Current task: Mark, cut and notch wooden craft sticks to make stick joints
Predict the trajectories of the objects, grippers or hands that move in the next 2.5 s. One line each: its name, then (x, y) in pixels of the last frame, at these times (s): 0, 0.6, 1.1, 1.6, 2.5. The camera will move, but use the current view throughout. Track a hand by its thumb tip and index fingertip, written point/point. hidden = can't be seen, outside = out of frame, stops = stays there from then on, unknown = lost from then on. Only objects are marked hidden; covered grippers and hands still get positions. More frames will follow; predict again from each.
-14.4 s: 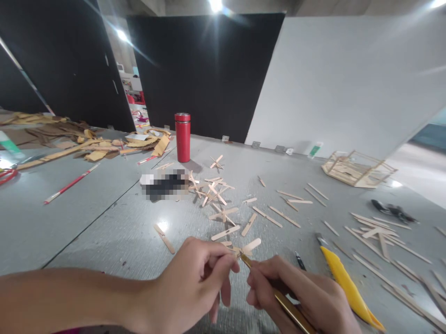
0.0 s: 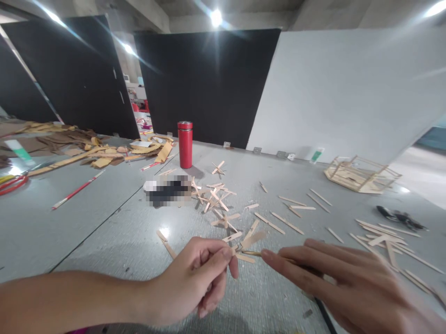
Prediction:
gold metal craft knife: (303, 267) (281, 266) (294, 268) (291, 272) (286, 267)
notched wooden craft stick: (236, 250) (254, 272) (252, 273) (252, 274) (247, 274)
left hand: (235, 246)/(235, 277) (248, 271)/(245, 301) (243, 275)/(254, 278) (234, 279)/(246, 285) (236, 271)/(240, 276)
right hand: (304, 278)/(261, 255) (254, 267)/(269, 299) (266, 253)/(287, 292) (263, 257)/(286, 296) (259, 251)/(276, 289)

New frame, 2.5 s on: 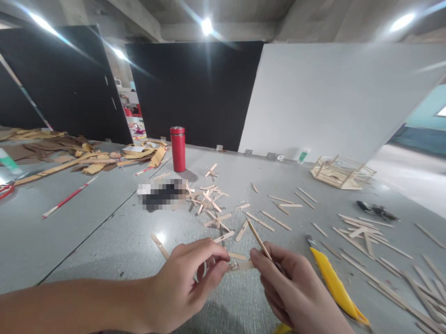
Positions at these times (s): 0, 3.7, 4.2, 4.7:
gold metal craft knife: (270, 258) (274, 241) (272, 252) (269, 264)
notched wooden craft stick: (236, 266) (235, 254) (236, 265) (239, 266)
left hand: (225, 264)/(229, 269) (225, 264)/(225, 280) (226, 269)/(240, 252) (221, 275)/(240, 275)
right hand: (246, 245)/(262, 279) (264, 245)/(260, 257) unknown

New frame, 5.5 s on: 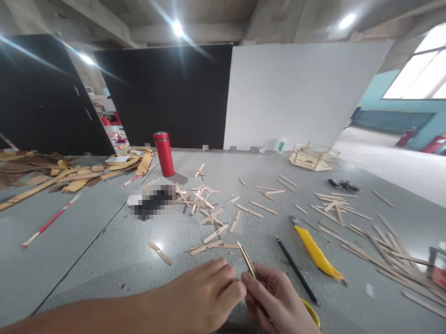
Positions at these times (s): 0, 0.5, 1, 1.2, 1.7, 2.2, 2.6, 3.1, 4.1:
gold metal craft knife: (252, 273) (266, 268) (260, 280) (248, 284) (242, 282) (240, 280) (238, 281) (240, 284) (236, 279)
notched wooden craft stick: (237, 267) (239, 276) (227, 261) stops
left hand: (228, 299)/(237, 301) (223, 274)/(233, 268) (223, 262)/(218, 284) (218, 265)/(213, 281) (219, 268)/(210, 285) (220, 270)/(212, 285) (221, 273)/(213, 285) (218, 276)/(215, 287) (218, 276)/(215, 286)
right hand: (238, 265)/(246, 297) (250, 260)/(251, 286) (256, 280)/(242, 256) (252, 290)/(234, 262) (256, 293)/(233, 262) (263, 311)/(235, 266) (262, 307)/(234, 266) (255, 300)/(230, 267) (263, 308)/(235, 267)

